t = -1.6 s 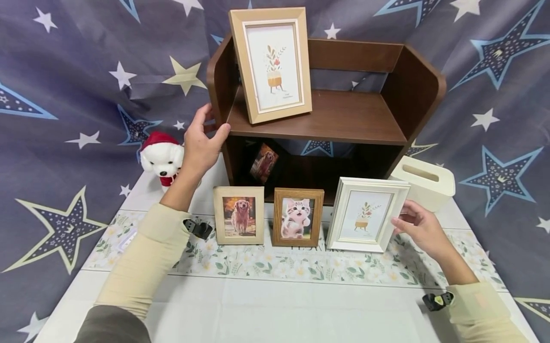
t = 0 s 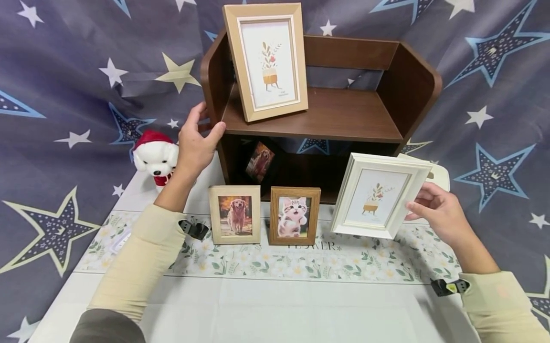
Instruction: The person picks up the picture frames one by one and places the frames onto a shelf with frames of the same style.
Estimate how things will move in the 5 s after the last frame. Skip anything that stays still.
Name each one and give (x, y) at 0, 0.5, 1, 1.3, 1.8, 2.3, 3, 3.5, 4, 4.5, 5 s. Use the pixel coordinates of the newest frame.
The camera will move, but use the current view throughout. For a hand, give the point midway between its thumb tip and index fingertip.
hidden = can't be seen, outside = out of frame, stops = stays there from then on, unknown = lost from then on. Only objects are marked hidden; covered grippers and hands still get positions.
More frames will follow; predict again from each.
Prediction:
large white picture frame: (378, 196) (381, 181) (383, 162) (385, 149) (394, 121) (399, 85) (392, 61) (379, 62) (375, 64) (371, 65) (368, 65)
right hand: (399, 195) (405, 180) (409, 163) (415, 152) (426, 127) (430, 96) (417, 73) (398, 69) (390, 68) (388, 69) (384, 69)

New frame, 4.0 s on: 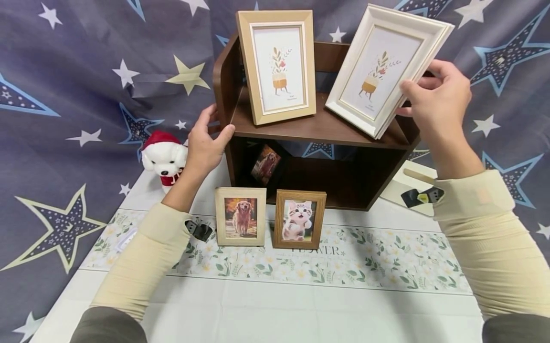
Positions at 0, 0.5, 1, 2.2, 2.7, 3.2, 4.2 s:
right hand: (400, 75) (397, 76) (393, 76) (402, 100) (395, 130) (378, 159) (331, 192)

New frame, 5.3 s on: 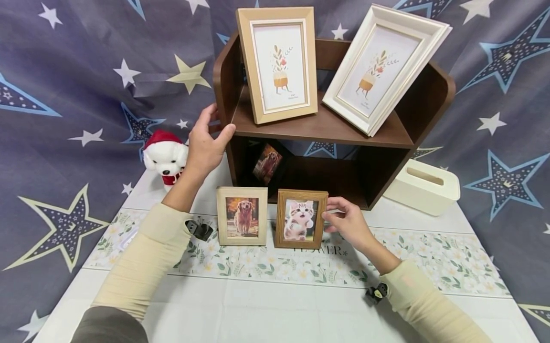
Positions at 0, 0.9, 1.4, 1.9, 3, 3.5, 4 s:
brown frame with kitten photo: (301, 219) (302, 217) (307, 207) (311, 194) (314, 175) (311, 173) (308, 170)
right hand: (317, 209) (319, 209) (324, 201) (328, 191) (329, 176) (326, 174) (321, 173)

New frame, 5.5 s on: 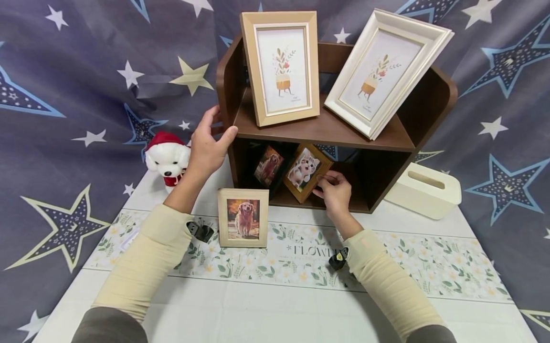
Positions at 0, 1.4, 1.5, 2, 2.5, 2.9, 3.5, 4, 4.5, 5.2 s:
beige frame with dog photo: (243, 218) (243, 218) (243, 218) (243, 218) (243, 218) (243, 218) (243, 218) (243, 218) (243, 218) (255, 217)
right hand: (315, 175) (316, 181) (313, 183) (300, 190) (282, 195) (270, 199) (259, 203) (259, 203) (259, 204) (270, 204)

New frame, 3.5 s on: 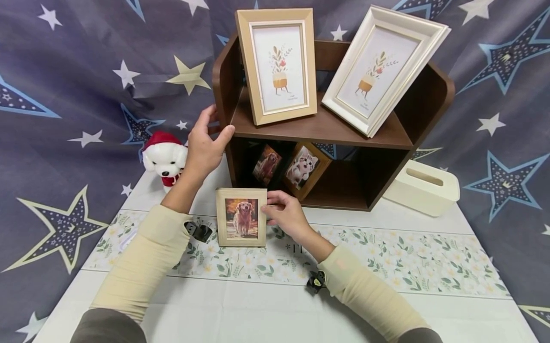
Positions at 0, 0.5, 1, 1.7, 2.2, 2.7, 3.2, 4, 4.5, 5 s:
beige frame with dog photo: (242, 217) (242, 217) (242, 218) (253, 216) (267, 212) (285, 209) (303, 206) (330, 202) (342, 198) (347, 195)
right hand: (257, 202) (257, 203) (257, 203) (269, 203) (283, 200) (302, 199) (321, 198) (348, 197) (359, 194) (364, 194)

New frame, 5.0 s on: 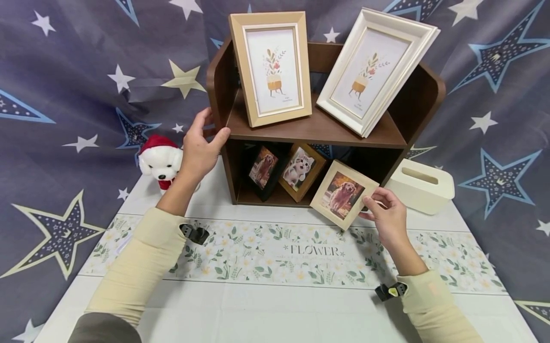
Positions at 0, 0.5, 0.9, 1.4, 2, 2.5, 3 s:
beige frame with dog photo: (343, 195) (345, 189) (342, 184) (339, 179) (336, 174) stops
right hand: (360, 194) (361, 189) (358, 186) (352, 180) (347, 173) stops

